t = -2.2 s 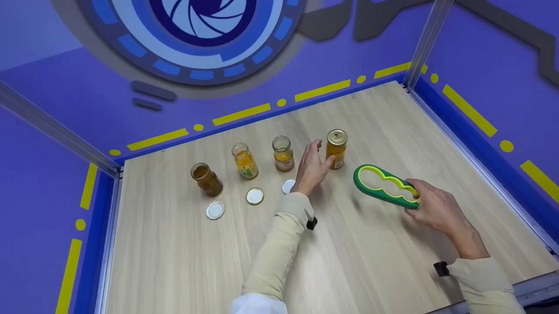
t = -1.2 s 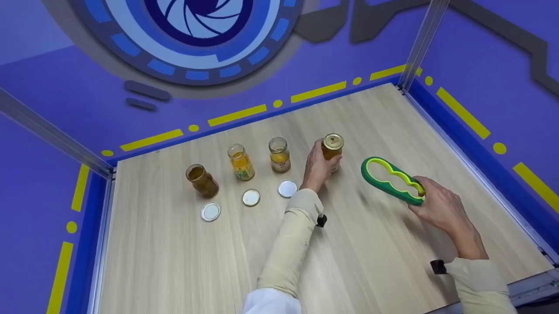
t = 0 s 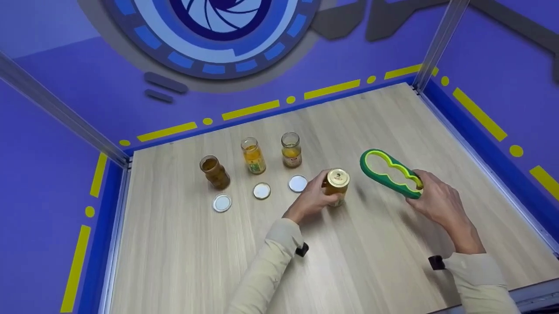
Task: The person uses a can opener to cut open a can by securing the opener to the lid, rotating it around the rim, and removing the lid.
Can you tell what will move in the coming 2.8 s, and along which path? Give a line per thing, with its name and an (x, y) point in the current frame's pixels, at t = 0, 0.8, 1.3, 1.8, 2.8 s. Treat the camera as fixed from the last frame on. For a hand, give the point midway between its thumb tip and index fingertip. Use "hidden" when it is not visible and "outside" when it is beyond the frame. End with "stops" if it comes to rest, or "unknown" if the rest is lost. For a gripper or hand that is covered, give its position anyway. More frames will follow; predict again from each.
green and yellow jar opener: (391, 174) (347, 188) (322, 201) (311, 209) (303, 213)
tall glass jar of orange puree: (335, 188) (312, 219) (311, 223) (312, 230) hidden
gold jar lid with white underside: (338, 178) (314, 209) (312, 208) (312, 211) (310, 214)
left hand: (341, 186) (319, 214) (318, 217) stops
right hand: (412, 189) (370, 199) (346, 207) (336, 212) (337, 221)

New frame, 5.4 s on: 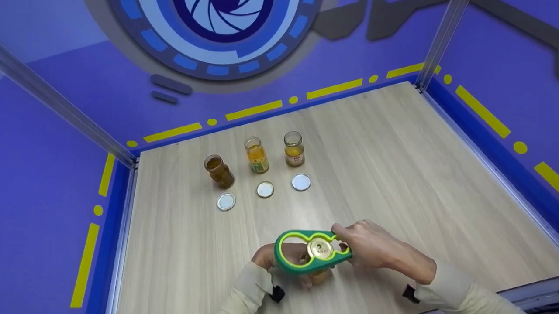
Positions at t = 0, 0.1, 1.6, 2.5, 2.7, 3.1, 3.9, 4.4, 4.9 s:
green and yellow jar opener: (313, 251) (315, 246) (383, 178) (399, 173) (400, 173) (401, 172) (395, 171) (389, 173) (375, 178)
tall glass jar of orange puree: hidden (319, 269) (345, 181) (338, 143) stops
gold jar lid with white underside: (320, 249) (322, 243) (387, 180) (403, 175) (405, 175) (406, 173) (399, 173) (393, 176) (380, 179)
right hand: (345, 246) (348, 243) (404, 198) (418, 195) (419, 195) (419, 194) (413, 193) (408, 195) (395, 197)

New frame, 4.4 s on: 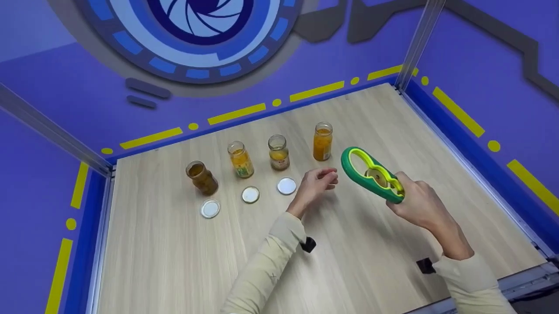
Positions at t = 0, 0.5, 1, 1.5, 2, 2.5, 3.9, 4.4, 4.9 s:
green and yellow jar opener: (373, 174) (359, 180) (346, 190) (337, 199) (331, 205) (328, 211) (329, 213) (343, 200) (362, 187)
gold jar lid with white underside: (377, 177) (365, 181) (351, 192) (343, 201) (337, 208) (334, 213) (325, 235) (323, 224) (317, 205)
left hand: (339, 175) (345, 188) (341, 194) (337, 199) (336, 207) (336, 211) (334, 224) (324, 215) (320, 199)
right hand: (391, 196) (379, 199) (369, 207) (361, 214) (357, 220) (354, 222) (355, 223) (367, 214) (383, 204)

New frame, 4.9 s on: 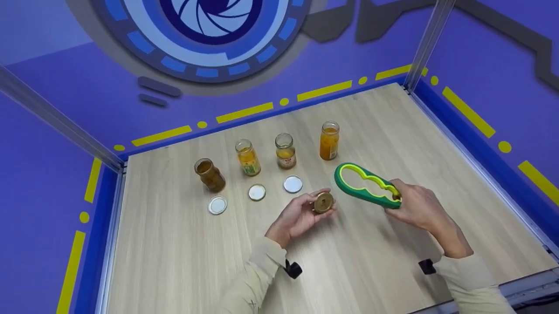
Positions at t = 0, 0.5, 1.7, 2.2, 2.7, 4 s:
green and yellow jar opener: (368, 186) (379, 178) (397, 171) (401, 170) (403, 171) hidden
gold jar lid with white underside: (323, 203) (320, 176) (333, 168) (336, 172) stops
left hand: (326, 197) (325, 179) (340, 169) (341, 173) (339, 174) unknown
right hand: (389, 203) (399, 196) (415, 191) stops

